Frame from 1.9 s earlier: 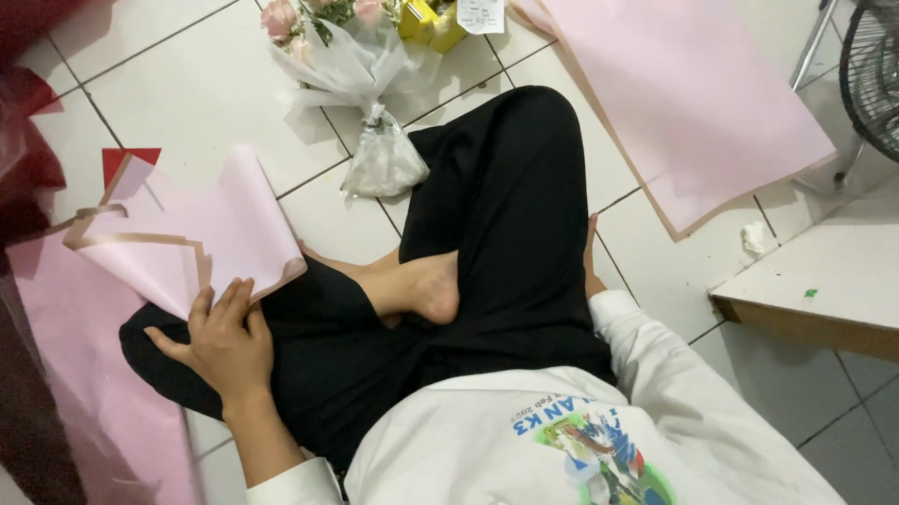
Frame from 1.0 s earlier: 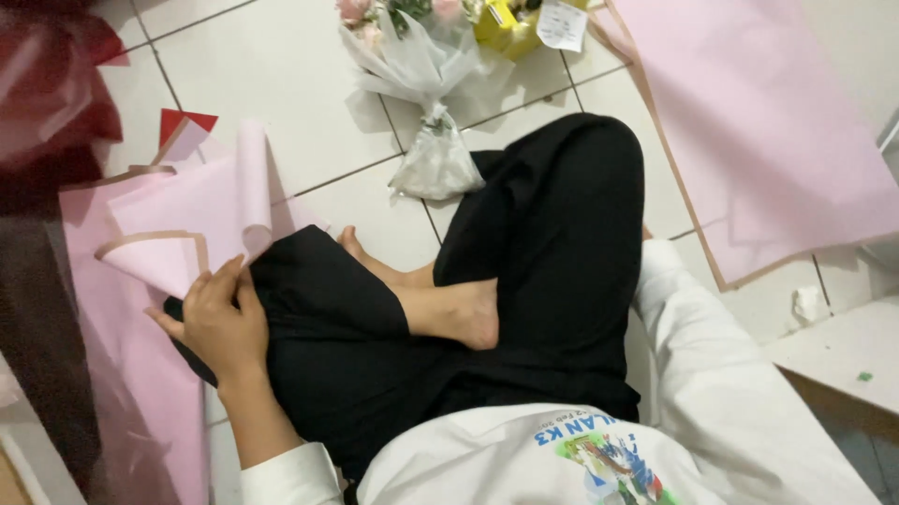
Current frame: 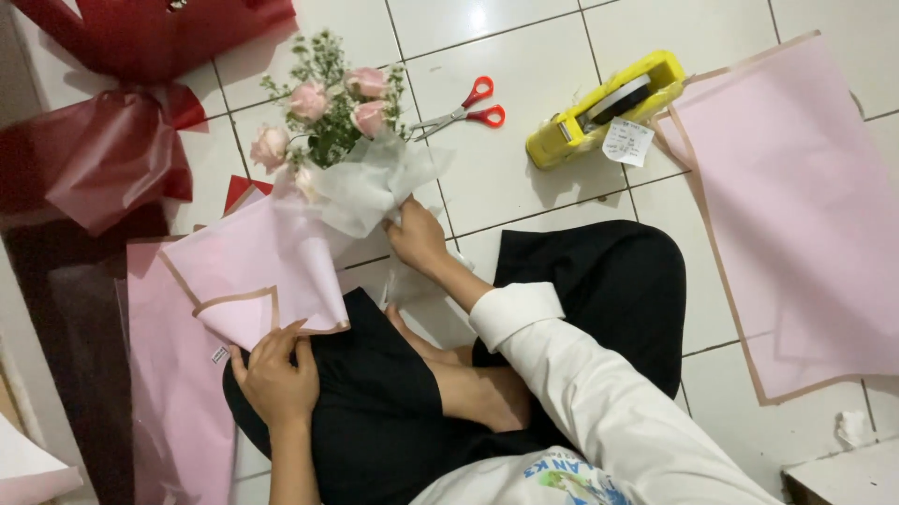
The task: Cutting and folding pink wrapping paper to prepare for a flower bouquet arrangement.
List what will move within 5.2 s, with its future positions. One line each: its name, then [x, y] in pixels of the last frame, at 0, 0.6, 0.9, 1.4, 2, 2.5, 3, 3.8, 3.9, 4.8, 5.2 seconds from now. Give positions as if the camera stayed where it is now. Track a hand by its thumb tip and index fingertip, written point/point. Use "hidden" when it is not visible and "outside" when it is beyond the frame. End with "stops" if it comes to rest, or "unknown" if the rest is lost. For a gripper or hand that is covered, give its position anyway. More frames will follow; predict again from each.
pink rose bouquet: [362, 175] [383, 174] stops
red-handled scissors: [461, 114] [470, 111] [482, 190] [470, 246] stops
small folded pink wrapping paper: [260, 267] [251, 267] [232, 309] [294, 387] [326, 359] [321, 369] [328, 372] [354, 357] [344, 362] [312, 376] [319, 370]
left hand: [299, 337]/[304, 325] [299, 334]/[296, 318] [283, 377]/[283, 359] [382, 459]/[370, 431] [259, 440]/[261, 428] [249, 441]/[217, 435] [246, 439]/[247, 441] [296, 410]/[290, 410] [279, 420]/[275, 420] [261, 429]/[250, 452] [263, 428]/[238, 423]
right hand: [387, 220]/[396, 201] [500, 126]/[501, 104] [479, 219]/[497, 219] [380, 378]/[385, 338] [413, 349]/[403, 308] [417, 348]/[406, 311] [411, 330]/[409, 297] [431, 330]/[423, 288] [429, 332]/[420, 289] [405, 349]/[407, 342] [408, 341]/[409, 333]

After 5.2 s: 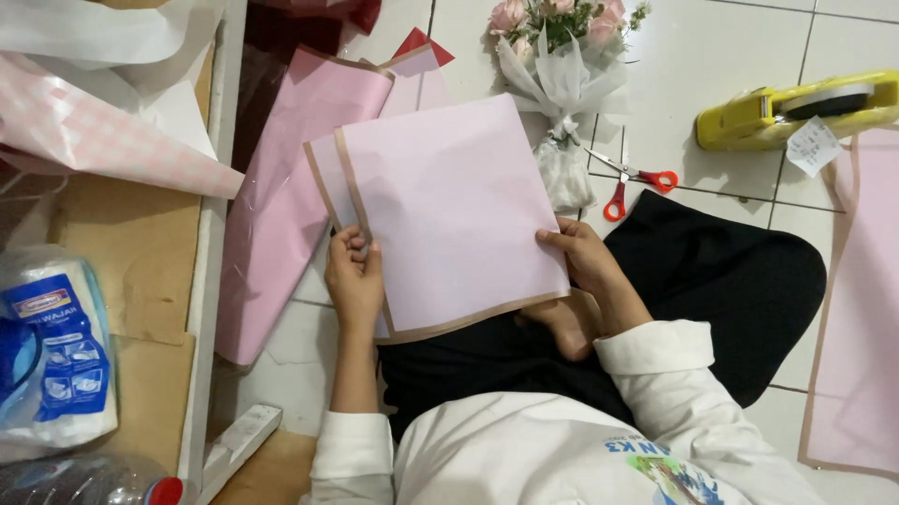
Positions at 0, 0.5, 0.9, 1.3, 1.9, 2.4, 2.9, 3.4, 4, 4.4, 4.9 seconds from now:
small folded pink wrapping paper: [442, 220] [443, 223] [453, 219] [447, 228] [447, 226] [458, 221] [556, 106] [585, 149] [345, 88] [321, 115] [316, 129]
large pink wrapping paper sheet: [861, 302] [861, 302] [861, 302] [861, 302] [861, 302] [861, 302] [861, 302] outside outside outside [681, 71]
left hand: [374, 247]/[356, 231] [384, 243]/[378, 240] [385, 243]/[378, 240] [387, 244]/[380, 241] [387, 242]/[381, 241] [334, 253]/[314, 234] [535, 235]/[538, 222] [505, 162]/[505, 162] [304, 165]/[293, 156] [321, 202]/[274, 197] [476, 171]/[450, 152]
right hand: [532, 231]/[529, 229] [557, 215]/[551, 199] [599, 184]/[545, 179] [594, 185]/[572, 172] [531, 232]/[522, 222] [540, 239]/[545, 229] [617, 189]/[631, 187] [844, 208]/[887, 191] outside [727, 151]/[729, 143] [576, 173]/[577, 136]

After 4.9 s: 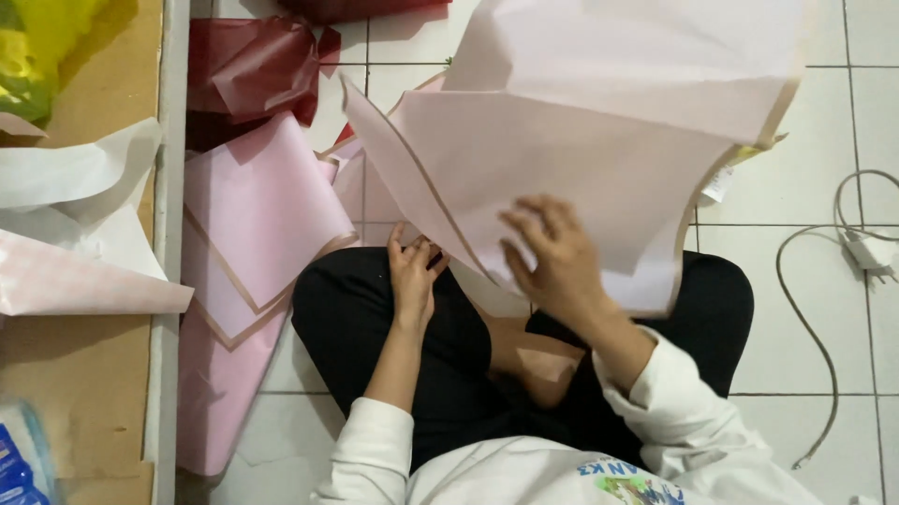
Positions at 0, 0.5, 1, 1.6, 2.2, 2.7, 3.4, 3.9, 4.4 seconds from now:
red-handled scissors: [559, 225] [559, 225] [559, 225] [559, 225] [559, 225] [559, 225] [559, 225] [567, 223] [580, 217]
large pink wrapping paper sheet: [576, 147] [502, 118] [544, 105] [633, 138] [540, 221] [358, 249] [381, 236] [371, 207] [370, 201]
left hand: [423, 242]/[397, 226] [410, 215]/[400, 226] [425, 218]/[431, 213] [465, 222]/[478, 216] [466, 214]/[462, 157] [286, 316]/[267, 291] [445, 385]/[471, 320] [424, 315]/[443, 274] [423, 317]/[442, 277]
right hand: [508, 240]/[502, 209] [528, 108]/[530, 104] [724, 71]/[711, 92] [693, 217]/[690, 226] [550, 295]/[548, 289] [467, 260]/[459, 253] [475, 256]/[470, 251] [560, 251]/[598, 231] [576, 221]/[578, 238]

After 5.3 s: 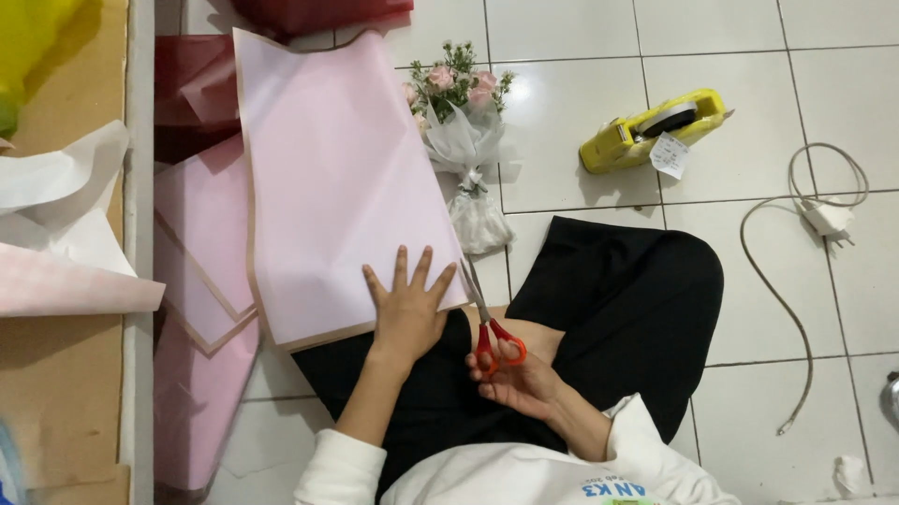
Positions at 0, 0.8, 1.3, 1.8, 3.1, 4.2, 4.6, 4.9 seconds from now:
red-handled scissors: [487, 321] [511, 334] [504, 331] [488, 285] [444, 299] [448, 278] [444, 267] [438, 253]
large pink wrapping paper sheet: [344, 189] [349, 181] [352, 178] [357, 168] [327, 200] [335, 198] [331, 199] [321, 196]
left hand: [443, 313]/[455, 267] [438, 272]/[464, 228] [439, 266]/[461, 221] [363, 285]/[374, 239] [338, 328]/[356, 286] [336, 341]/[357, 291] stops
right hand: [498, 339]/[485, 359] [534, 359]/[488, 382] [542, 357]/[489, 390] [518, 304]/[464, 337] [483, 309]/[453, 337] [480, 293]/[458, 326] [471, 278]/[437, 314] [461, 264]/[423, 311]

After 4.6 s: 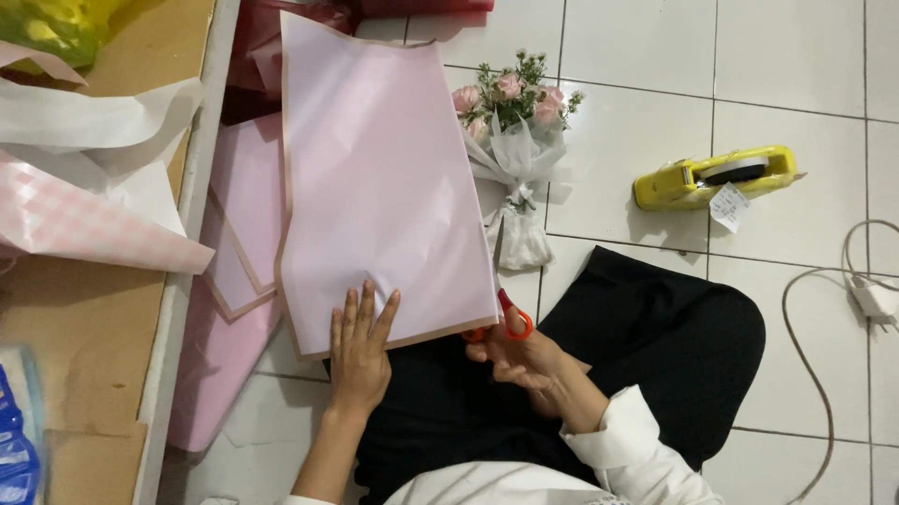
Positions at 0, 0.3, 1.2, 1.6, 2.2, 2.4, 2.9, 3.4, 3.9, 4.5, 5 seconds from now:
red-handled scissors: [501, 292] [496, 277] [490, 265] [485, 252] [492, 209] [494, 187] [600, 92] [608, 220] [602, 203] stops
large pink wrapping paper sheet: [385, 194] [377, 187] [376, 173] [370, 170] [390, 177] [394, 177] [450, 191] [409, 203] [448, 227] [481, 242] [474, 237]
left hand: [365, 337]/[397, 294] [367, 334]/[399, 294] [365, 339]/[399, 291] [371, 335]/[404, 294] [366, 340]/[405, 296] [367, 339]/[405, 297] [369, 342]/[412, 309] [364, 344]/[383, 293] [430, 362]/[444, 329] [373, 332]/[384, 258] [397, 298]/[419, 293]
right hand: [515, 302]/[470, 330] [506, 285]/[456, 324] [499, 280]/[466, 285] [499, 268]/[476, 296] [496, 209]/[465, 231] [500, 192]/[471, 215] [617, 102]/[577, 124] [608, 231]/[628, 227] [549, 250]/[565, 214] [571, 292]/[534, 285] [554, 304]/[543, 295]

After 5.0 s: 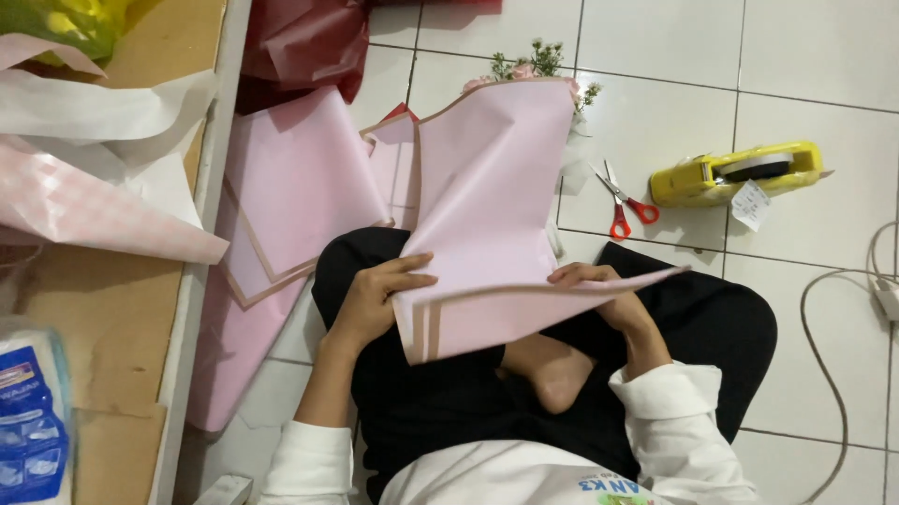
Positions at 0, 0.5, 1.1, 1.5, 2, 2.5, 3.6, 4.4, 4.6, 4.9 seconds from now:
small folded pink wrapping paper: [298, 194] [298, 194] [254, 185] [268, 171] [554, 164] [580, 195] [573, 212] [597, 188] [584, 163] [580, 190]
large pink wrapping paper sheet: [489, 231] [370, 331] [326, 308] stops
left hand: [411, 289]/[432, 286] [283, 358]/[298, 364] [378, 177]/[363, 170] [386, 191]/[360, 171] [566, 311]/[580, 291] [476, 227]/[502, 216] [506, 228]/[512, 232] [505, 233]/[504, 234] [486, 231]/[492, 245] [508, 236]/[506, 237]
right hand: [567, 298]/[556, 289] [513, 297]/[500, 279] [498, 300]/[487, 290] [504, 287]/[495, 279] [581, 241]/[590, 231] [599, 249]/[604, 244] [692, 214]/[684, 212] [709, 209]/[699, 211] [686, 209]/[675, 213] [681, 215]/[672, 222]

